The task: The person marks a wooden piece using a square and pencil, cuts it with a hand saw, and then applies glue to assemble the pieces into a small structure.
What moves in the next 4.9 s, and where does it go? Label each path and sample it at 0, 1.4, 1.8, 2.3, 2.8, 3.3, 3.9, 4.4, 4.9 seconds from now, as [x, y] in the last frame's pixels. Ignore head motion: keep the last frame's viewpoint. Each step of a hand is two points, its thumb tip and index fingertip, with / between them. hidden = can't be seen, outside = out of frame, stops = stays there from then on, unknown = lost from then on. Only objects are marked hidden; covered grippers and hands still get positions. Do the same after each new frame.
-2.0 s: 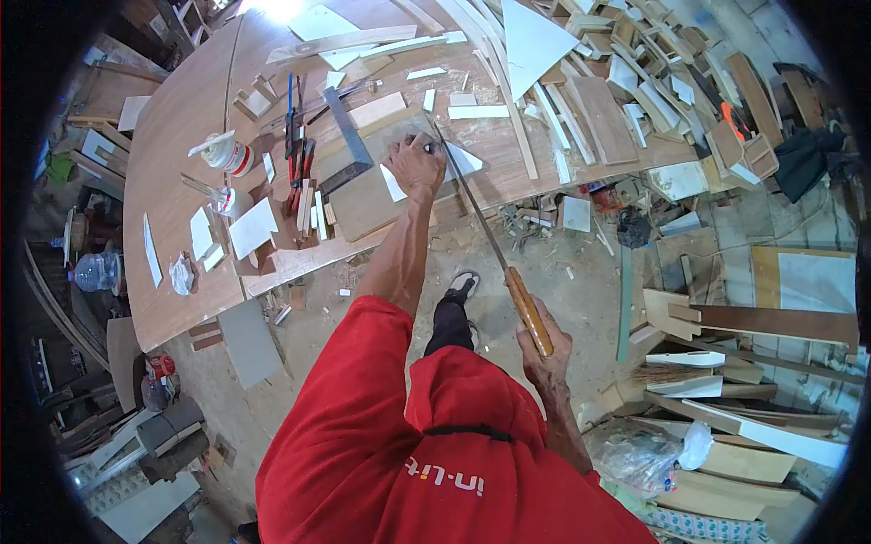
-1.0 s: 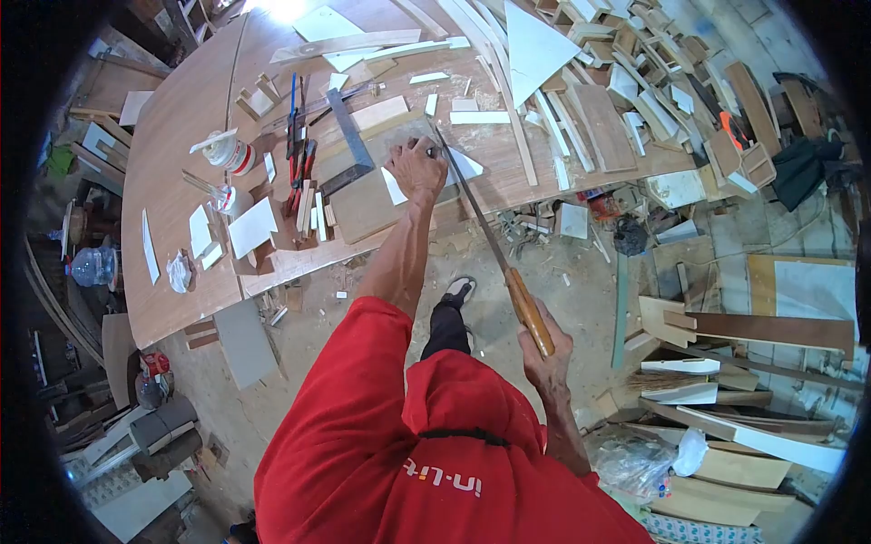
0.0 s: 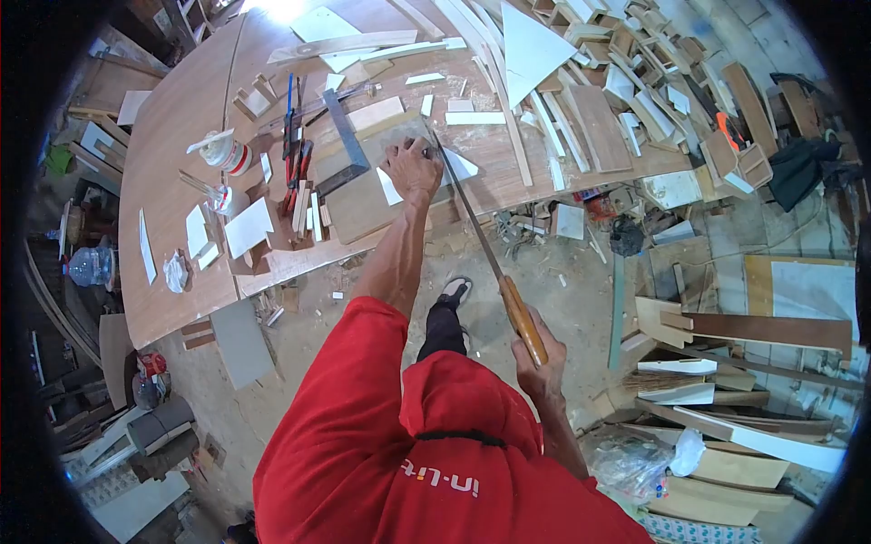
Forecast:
hand saw with wooden handle: [490, 254] [492, 258] [490, 249] [496, 261] [490, 245] [489, 244] [494, 265] [496, 271] [487, 249]
left hand: [433, 162]/[428, 148] [436, 160]/[426, 148] [436, 162]/[427, 148] [432, 162]/[426, 147] [432, 162]/[427, 147] [440, 182]/[428, 151] [438, 184]/[429, 155] stops

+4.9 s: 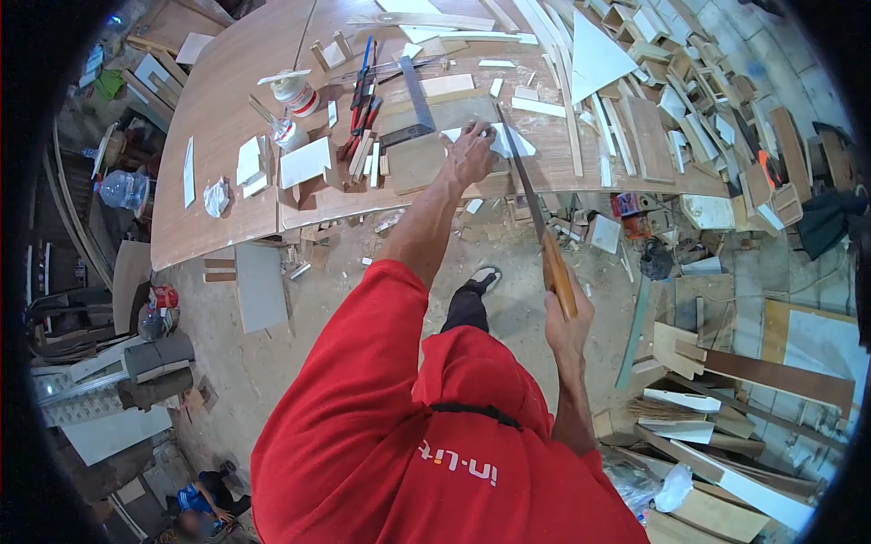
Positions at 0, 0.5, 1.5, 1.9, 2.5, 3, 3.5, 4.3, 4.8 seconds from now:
hand saw with wooden handle: [536, 218] [539, 228] [539, 218] [535, 210] [540, 239] [535, 215] [542, 239] [541, 239] [533, 215]
right hand: [552, 300]/[559, 268] [555, 309]/[566, 278] [557, 295]/[564, 263] [554, 296]/[562, 266] [554, 320]/[565, 289] [551, 299]/[558, 267] [559, 322]/[566, 290] [552, 319]/[561, 284] [549, 300]/[557, 269]

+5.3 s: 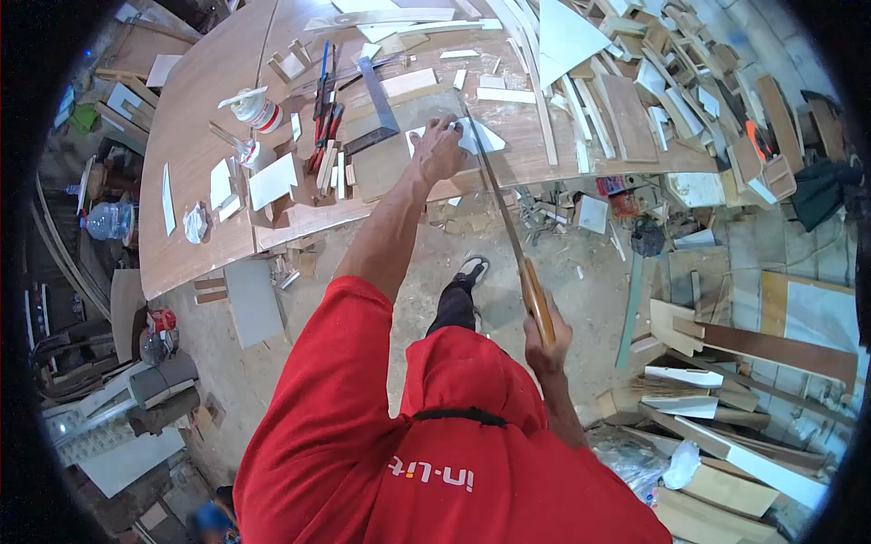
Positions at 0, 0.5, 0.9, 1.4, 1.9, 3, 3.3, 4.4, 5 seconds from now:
hand saw with wooden handle: [514, 237] [512, 229] [504, 214] [507, 221] [507, 228] [513, 225] [514, 226] [523, 212] [522, 212]
white wooden strip: [506, 95] [506, 95] [506, 95] [506, 95] [516, 95] [511, 99] [504, 68] [273, 192] [273, 194]
left hand: [464, 157]/[460, 132] [462, 157]/[460, 130] [460, 157]/[458, 131] [462, 146]/[463, 133] [500, 96]/[505, 94] [498, 99]/[503, 85] [487, 77]/[493, 73] [254, 183]/[256, 185] [260, 195]/[265, 196]
right hand: [533, 319]/[542, 286] [532, 311]/[537, 275] [526, 296]/[532, 263] [527, 307]/[535, 272] [523, 308]/[537, 273] [529, 303]/[541, 272] [531, 302]/[543, 270] [550, 292]/[556, 261] [547, 292]/[555, 260]

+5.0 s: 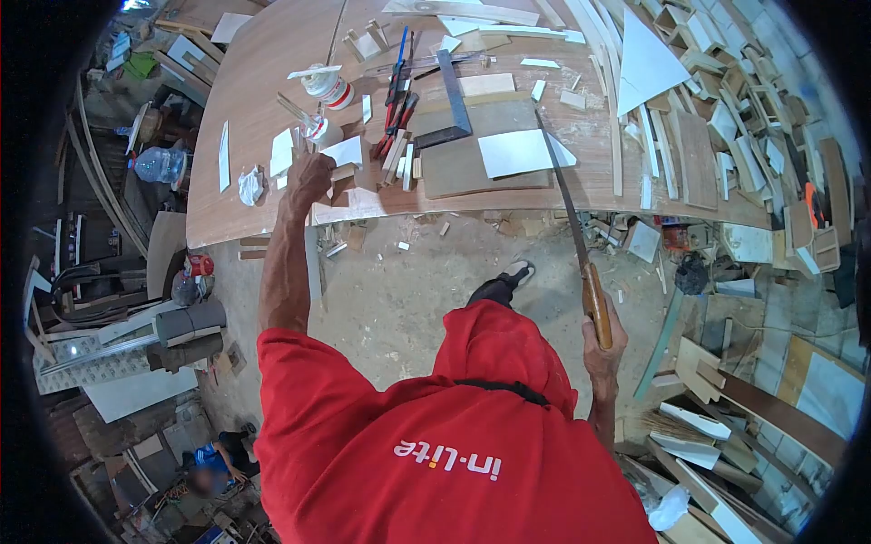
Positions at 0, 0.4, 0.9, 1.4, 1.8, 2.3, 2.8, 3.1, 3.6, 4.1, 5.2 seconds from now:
hand saw with wooden handle: [580, 239] [579, 240] [580, 240] [579, 239] [578, 239] [579, 241] [575, 240] [570, 241] [567, 243] [564, 238] [563, 219]
left hand: [323, 173]/[328, 175] [325, 174]/[329, 175] [328, 179]/[338, 165] [356, 163]/[364, 144] [527, 190]/[532, 165] [533, 173]/[524, 137] [539, 172]/[527, 136] stops
right hand: [588, 322]/[601, 292] [588, 321]/[603, 292] [588, 322]/[602, 291] [588, 323]/[600, 294] [589, 322]/[603, 293] [586, 323]/[599, 293] [581, 324]/[595, 293] [576, 326]/[591, 296] [566, 328]/[585, 297] [564, 323]/[580, 293] [569, 298]/[582, 268]

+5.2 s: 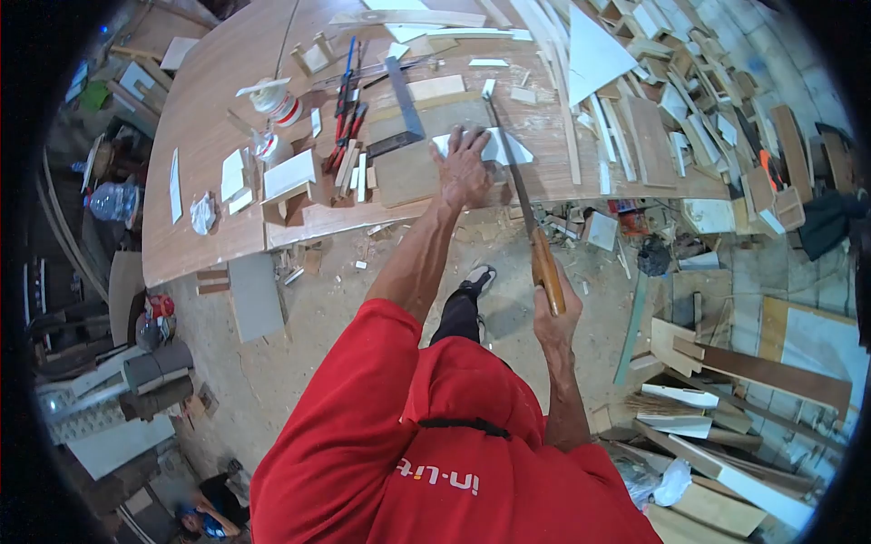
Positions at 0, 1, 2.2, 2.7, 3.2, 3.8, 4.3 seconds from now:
hand saw with wooden handle: [527, 212] [530, 230] [532, 238] [530, 231] [533, 248] [527, 224] [535, 258]
right hand: [543, 291]/[552, 258] [547, 316]/[556, 282] [547, 328]/[555, 295] [545, 311]/[554, 282] [546, 329]/[553, 299] [540, 307]/[547, 280] [544, 327]/[553, 299]

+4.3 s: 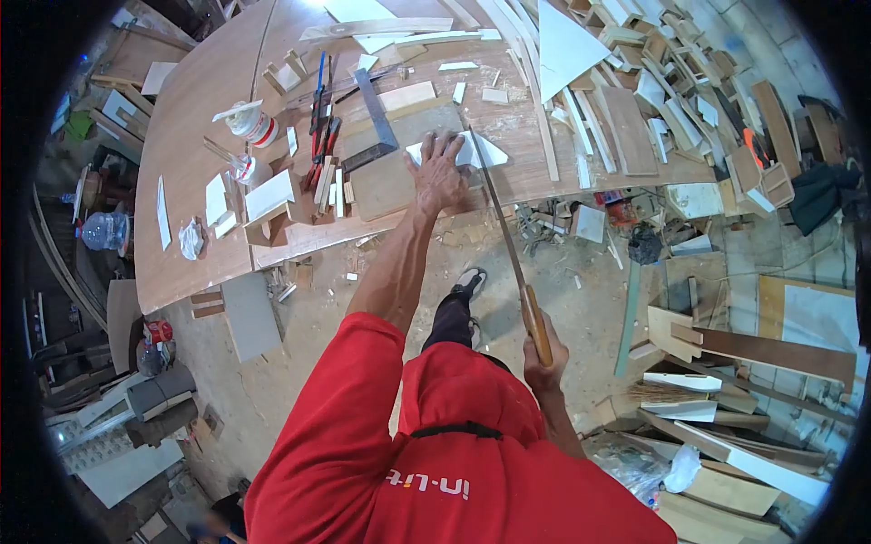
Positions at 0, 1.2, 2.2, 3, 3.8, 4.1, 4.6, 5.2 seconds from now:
hand saw with wooden handle: [516, 260] [508, 227] [505, 225] [509, 231] [505, 227] [499, 213] [498, 204] [516, 238]
right hand: [531, 328]/[537, 299] [535, 310]/[542, 280] [531, 305]/[535, 274] [531, 308]/[536, 275] [527, 310]/[532, 277] [526, 299]/[533, 268] [526, 281]/[527, 251] [538, 312]/[544, 282]

